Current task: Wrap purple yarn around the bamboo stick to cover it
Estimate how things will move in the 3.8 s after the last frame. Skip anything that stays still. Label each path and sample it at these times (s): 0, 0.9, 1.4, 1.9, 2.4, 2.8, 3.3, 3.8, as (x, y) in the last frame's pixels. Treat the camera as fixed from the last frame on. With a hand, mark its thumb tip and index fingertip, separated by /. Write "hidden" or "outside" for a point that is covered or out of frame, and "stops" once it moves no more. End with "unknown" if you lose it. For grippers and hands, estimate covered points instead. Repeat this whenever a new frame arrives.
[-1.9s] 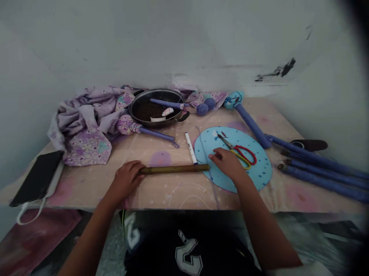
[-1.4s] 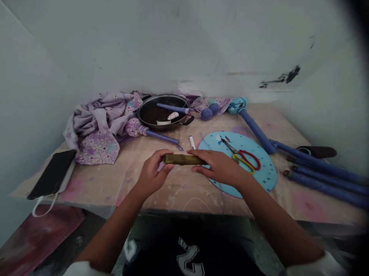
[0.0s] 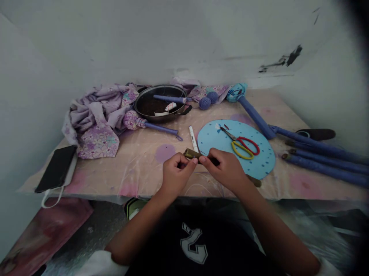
bamboo stick: (221, 167) (208, 180) (216, 166) (236, 181) (229, 169) (228, 154) (243, 148) (238, 157)
purple yarn strand: (193, 163) (196, 166) (197, 169) (190, 192) (199, 176) (203, 157) (218, 146) (212, 146)
left hand: (196, 159)/(186, 167) (183, 183)/(183, 184) (195, 175)/(194, 185) (194, 181)/(188, 190) (200, 164)/(194, 171) (206, 157)/(205, 162) (214, 156)/(210, 165) (214, 162)/(210, 169)
right hand: (199, 158)/(212, 165) (186, 181)/(197, 186) (195, 155)/(203, 164) (194, 194)/(204, 191) (204, 180)/(209, 184) (209, 152)/(210, 158) (220, 136)/(221, 143) (219, 150)/(218, 149)

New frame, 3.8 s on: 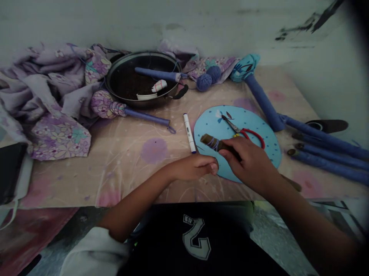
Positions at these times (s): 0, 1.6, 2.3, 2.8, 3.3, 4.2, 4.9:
bamboo stick: (248, 162) (253, 150) (238, 161) (250, 145) (234, 154) (236, 154) (226, 152)
purple yarn strand: (214, 146) (194, 165) (205, 167) (206, 136) (203, 152) (203, 137) (197, 164)
left hand: (217, 169)/(211, 177) (202, 147)/(197, 148) (209, 155)/(199, 160) (203, 145)/(199, 151) (204, 149)/(197, 152) (203, 147)/(200, 153) (199, 164)/(188, 167)
right hand: (224, 151)/(221, 148) (209, 152)/(207, 149) (213, 171)/(211, 168) (216, 135)/(218, 128) (211, 157)/(205, 149) (209, 143)/(211, 134) (207, 163)/(203, 162)

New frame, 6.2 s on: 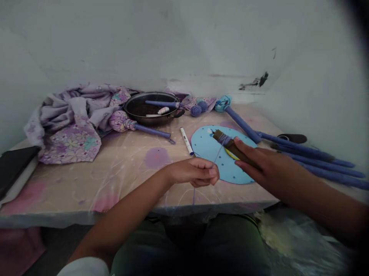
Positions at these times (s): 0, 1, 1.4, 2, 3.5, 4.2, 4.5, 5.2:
bamboo stick: hidden hidden (261, 165) (281, 188) (290, 178) (273, 166) (262, 157) (217, 145)
purple yarn strand: (220, 150) (213, 195) (211, 141) (207, 166) (217, 157) (210, 168) (204, 148) (189, 135)
left hand: (217, 174)/(209, 183) (210, 182)/(198, 186) (208, 159)/(201, 168) (208, 160)/(201, 168) (212, 162)/(204, 169) (209, 161)/(200, 166) (200, 150)/(196, 152) (192, 138)/(189, 144)

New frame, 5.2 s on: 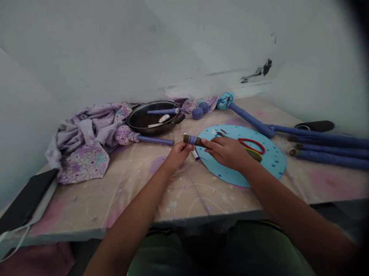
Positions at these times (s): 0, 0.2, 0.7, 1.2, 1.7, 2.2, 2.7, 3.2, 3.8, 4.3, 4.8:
bamboo stick: (223, 148) (224, 153) (221, 157) (230, 159) (227, 154) (223, 152) (215, 163) (224, 160) (224, 162) (264, 262) (243, 272)
purple yarn strand: (192, 141) (194, 149) (190, 160) (189, 164) (195, 142) (195, 149) (184, 173) (190, 154) (194, 155) (209, 219) (212, 207)
left hand: (195, 144)/(193, 150) (194, 155)/(190, 158) (185, 155)/(181, 161) (187, 152)/(186, 157) (193, 148)/(192, 148) (193, 154)/(188, 156) (177, 168)/(176, 170) (188, 155)/(186, 156) (193, 160)/(187, 169) (195, 222)/(184, 217) (208, 211)/(213, 208)
right hand: (209, 150)/(202, 142) (209, 156)/(205, 146) (206, 159)/(205, 160) (206, 163)/(201, 162) (213, 150)/(207, 144) (211, 153)/(206, 150) (201, 171)/(196, 169) (206, 158)/(201, 153) (213, 163)/(208, 157) (249, 239)/(235, 250) (233, 223)/(218, 244)

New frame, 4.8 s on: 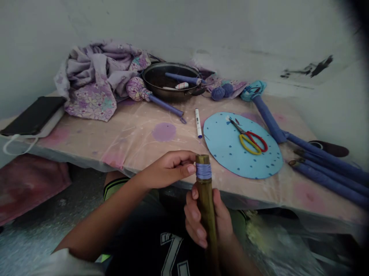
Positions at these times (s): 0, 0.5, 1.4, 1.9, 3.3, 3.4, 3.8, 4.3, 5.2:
bamboo stick: (209, 219) (197, 223) (194, 212) (191, 214) (191, 214) (191, 215) (190, 212) (192, 209) (193, 202)
purple yarn strand: (203, 171) (194, 178) (193, 171) (189, 170) (187, 169) (187, 171) (185, 169) (183, 170) (178, 165)
left hand: (201, 169)/(203, 172) (192, 175)/(194, 173) (193, 168)/(194, 171) (189, 164)/(186, 173) (188, 170)/(188, 170) (188, 172)/(188, 171) (187, 172)/(188, 169) (185, 172)/(188, 168) (178, 170)/(186, 170)
right hand: (215, 188)/(197, 197) (204, 204)/(187, 200) (203, 208)/(190, 198) (198, 206)/(188, 201) (194, 211)/(187, 202) (191, 213)/(188, 205) (190, 214)/(190, 199) (195, 214)/(192, 197) (203, 211)/(186, 217)

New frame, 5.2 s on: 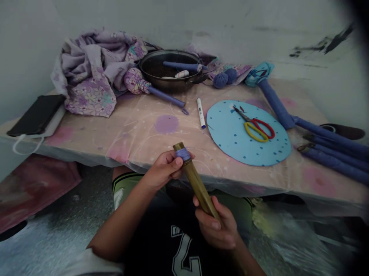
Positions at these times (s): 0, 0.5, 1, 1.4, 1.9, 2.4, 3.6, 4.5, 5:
bamboo stick: (200, 190) (193, 188) (181, 214) (182, 182) (184, 143) (198, 117) (198, 115) (199, 119) (196, 119)
purple yarn strand: (183, 155) (171, 149) (146, 181) (142, 155) (160, 107) (161, 102) (162, 108) stops
left hand: (184, 159)/(192, 159) (171, 157)/(183, 158) (146, 191)/(157, 186) (145, 166)/(160, 159) (163, 112)/(171, 116) (168, 104)/(171, 113) (176, 108)/(178, 110) (176, 107)/(182, 110) (178, 109)/(184, 111)
right hand: (210, 198)/(194, 204) (210, 205)/(191, 221) (210, 232)/(202, 242) (224, 193)/(219, 212) (231, 129)/(224, 133) (231, 127)/(231, 120) (235, 120)/(231, 120) (233, 126)/(233, 127) (233, 127)/(232, 122)

